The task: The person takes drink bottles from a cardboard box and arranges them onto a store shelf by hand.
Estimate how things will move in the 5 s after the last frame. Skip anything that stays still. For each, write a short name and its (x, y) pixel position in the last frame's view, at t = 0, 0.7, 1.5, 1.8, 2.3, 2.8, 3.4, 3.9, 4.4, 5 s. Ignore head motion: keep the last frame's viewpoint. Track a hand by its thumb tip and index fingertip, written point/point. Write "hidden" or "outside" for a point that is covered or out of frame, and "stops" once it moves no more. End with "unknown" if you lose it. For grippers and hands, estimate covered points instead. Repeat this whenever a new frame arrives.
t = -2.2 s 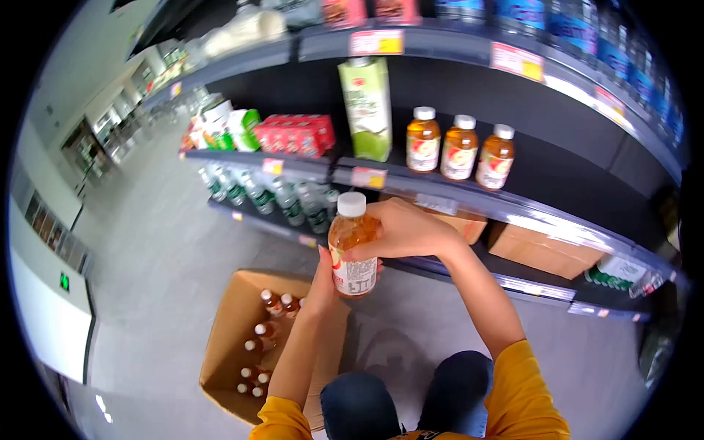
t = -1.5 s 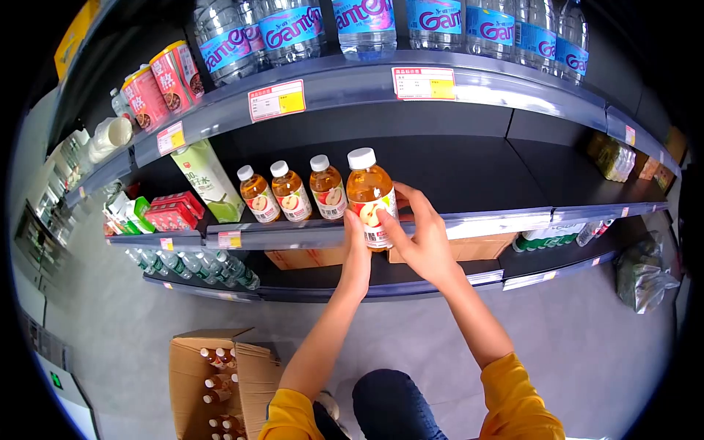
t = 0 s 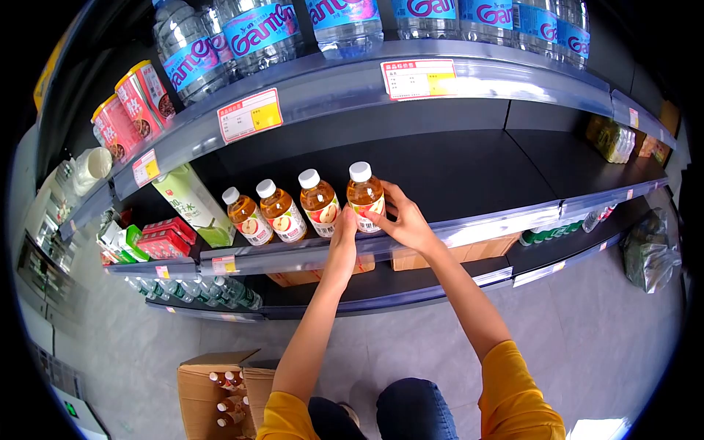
apple drink bottle with white cap: hidden hidden hidden (323, 387) (323, 387) (323, 387) (323, 387) (323, 387) (330, 379) (299, 378)
open cardboard box: (225, 398) (225, 398) (225, 398) (234, 422) (249, 421) (284, 408) (305, 393) stops
left hand: (343, 209)/(351, 202) (366, 233)/(349, 202) (224, 397)/(211, 393) (271, 428)/(263, 428) (303, 434)/(295, 433) (344, 422)/(333, 422) (347, 406)/(337, 406) (335, 396)/(307, 381) (344, 379)/(325, 370) (318, 383)/(301, 372)
right hand: (368, 215)/(377, 181) (378, 232)/(384, 197) (247, 382)/(234, 384) (270, 396)/(266, 394) (307, 403)/(305, 399) (348, 381)/(346, 377) (372, 380)/(372, 372) (333, 377)/(312, 358) (345, 383)/(330, 369) (313, 386)/(303, 374)

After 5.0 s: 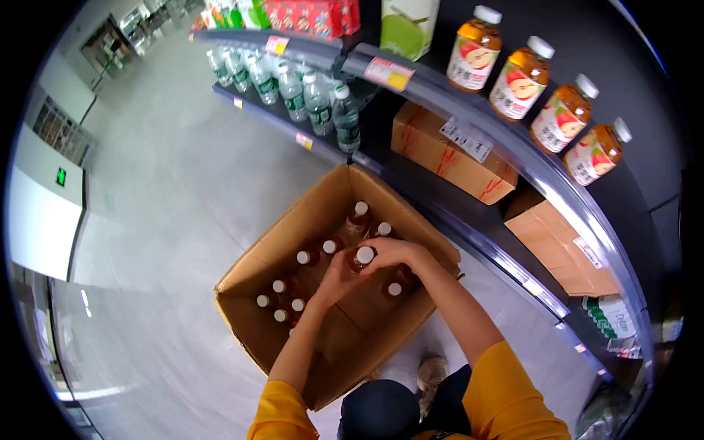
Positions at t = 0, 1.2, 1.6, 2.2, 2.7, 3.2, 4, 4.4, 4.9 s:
apple drink bottle with white cap: (362, 261) (671, 239) (651, 205) (633, 197) (628, 194) (625, 189) stops
left hand: (365, 276)/(356, 251) (656, 231)/(652, 189) (640, 201)/(633, 170) (627, 191)/(617, 170) (606, 226)/(607, 183) (602, 226)/(606, 183) (362, 185)/(348, 161) (300, 255)/(297, 256) (320, 249)/(334, 250)
right hand: (362, 277)/(355, 254) (653, 251)/(669, 216) (634, 216)/(650, 191) (617, 208)/(633, 189) (608, 231)/(628, 200) (608, 228)/(626, 198) (489, 202)/(510, 168) (346, 251)/(342, 216) (342, 260)/(333, 232)

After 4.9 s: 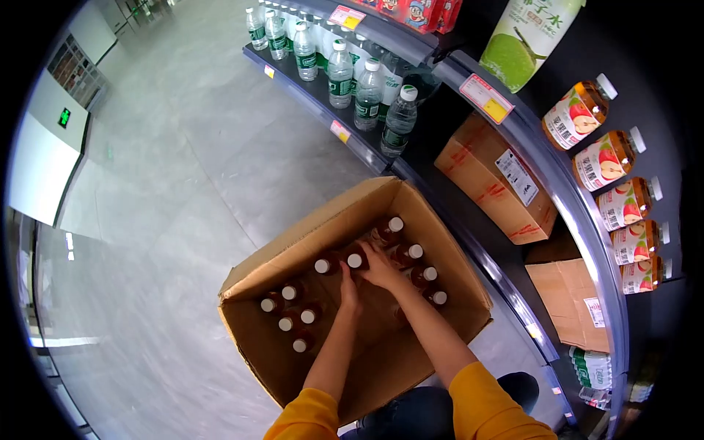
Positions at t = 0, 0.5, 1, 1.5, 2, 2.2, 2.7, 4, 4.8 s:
apple drink bottle with white cap: (356, 258) (364, 258) (443, 283) (613, 339) (646, 341) (652, 333) (654, 310) (647, 301) (646, 300)
left hand: (342, 260)/(353, 260) (349, 258)/(352, 260) (416, 285)/(415, 263) (590, 351)/(592, 317) (636, 351)/(647, 323) (643, 341)/(652, 315) (646, 317)/(655, 291) (627, 315)/(648, 288) (614, 332)/(625, 320)
right hand: (362, 274)/(358, 243) (359, 269)/(360, 245) (457, 307)/(457, 265) (619, 373)/(640, 322) (633, 366)/(647, 342) (644, 355)/(654, 336) (646, 328)/(658, 308) (640, 319)/(651, 298) (649, 340)/(662, 334)

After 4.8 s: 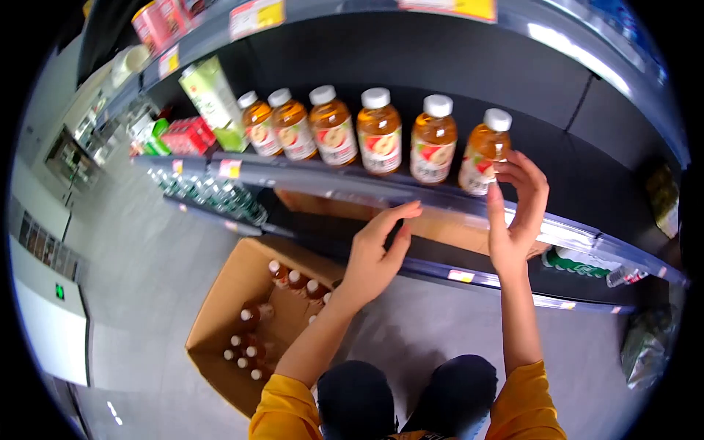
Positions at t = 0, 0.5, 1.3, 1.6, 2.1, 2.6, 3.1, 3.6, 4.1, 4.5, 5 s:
apple drink bottle with white cap: (255, 313) (255, 313) (258, 313) (260, 316) (247, 289) (314, 230) (542, 188) (564, 174) (533, 167) stops
left hand: (407, 227)/(414, 205) (214, 312)/(218, 308) (253, 319)/(260, 310) (255, 320)/(260, 312) (234, 293)/(242, 289) (296, 242)/(314, 222) (525, 207)/(509, 174) (554, 191)/(541, 156) (515, 193)/(510, 155) (512, 199)/(506, 157) (510, 207)/(505, 162)
right hand: (488, 186)/(514, 156) (232, 281)/(224, 262) (268, 321)/(259, 300) (266, 321)/(260, 303) (245, 297)/(253, 277) (314, 235)/(313, 201) (552, 224)/(565, 190) (567, 187)/(572, 165) (537, 179)/(540, 154) (536, 177)/(535, 153) (523, 192)/(540, 159)

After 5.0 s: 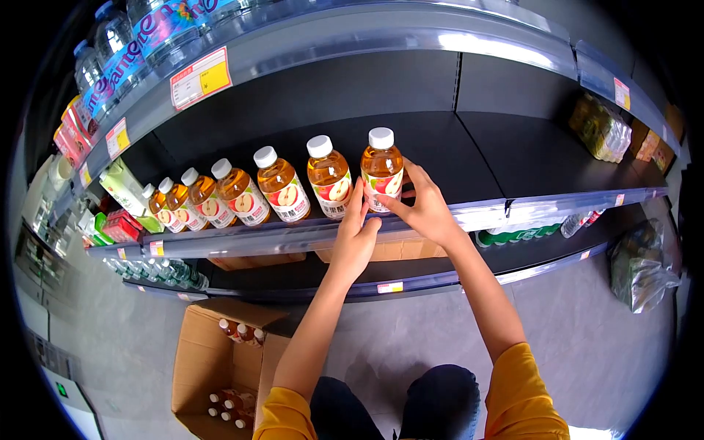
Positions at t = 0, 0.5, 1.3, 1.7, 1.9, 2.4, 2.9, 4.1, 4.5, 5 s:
apple drink bottle with white cap: (229, 330) (229, 330) (229, 330) (229, 330) (230, 328) (227, 330) (197, 337) (450, 186) (433, 164) (426, 167)
left hand: (376, 217)/(360, 177) (377, 215)/(359, 177) (167, 314)/(165, 300) (211, 337)/(206, 332) (234, 336)/(221, 328) (233, 332)/(221, 328) (197, 339)/(192, 331) (453, 213)/(423, 166) (439, 183)/(407, 153) (439, 189)/(403, 162)
right hand: (382, 199)/(397, 158) (381, 199)/(395, 158) (165, 317)/(156, 300) (224, 340)/(227, 332) (239, 337)/(237, 322) (239, 339)/(233, 323) (198, 349)/(203, 330) (449, 218)/(467, 170) (435, 190)/(448, 151) (431, 194)/(439, 157)

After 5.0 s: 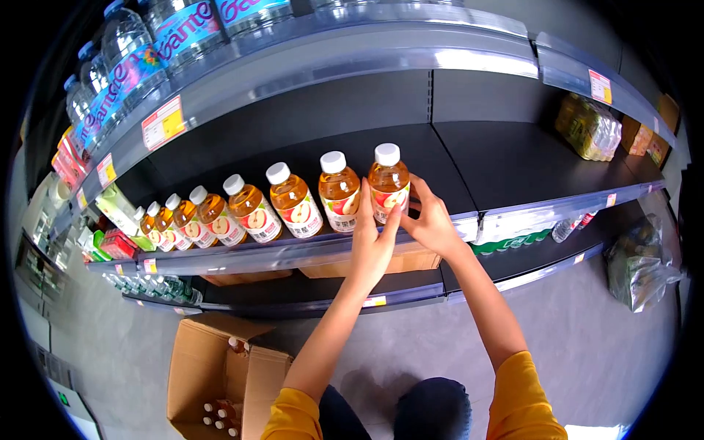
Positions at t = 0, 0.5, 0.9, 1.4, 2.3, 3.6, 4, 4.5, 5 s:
apple drink bottle with white cap: (169, 227) (169, 227) (169, 227) (169, 227) (169, 227) (151, 230) stops
apple drink bottle with white cap: (191, 222) (191, 222) (191, 222) (191, 222) (191, 222) (191, 222) (192, 219) (184, 221) (173, 223)
left hand: (399, 207)/(366, 181) (398, 224)/(366, 190) (224, 250)/(217, 234) (156, 259)/(146, 250) (163, 240)/(147, 227) (160, 245)/(149, 239) (199, 244)/(186, 227) (188, 238)/(177, 229) (177, 243)/(166, 232)
right hand: (395, 211)/(404, 174) (388, 213)/(402, 172) (246, 224)/(244, 196) (161, 271)/(163, 250) (151, 252)/(162, 234) (170, 250)/(168, 232) (195, 251)/(199, 225) (193, 243)/(195, 223) (186, 248)/(187, 226)

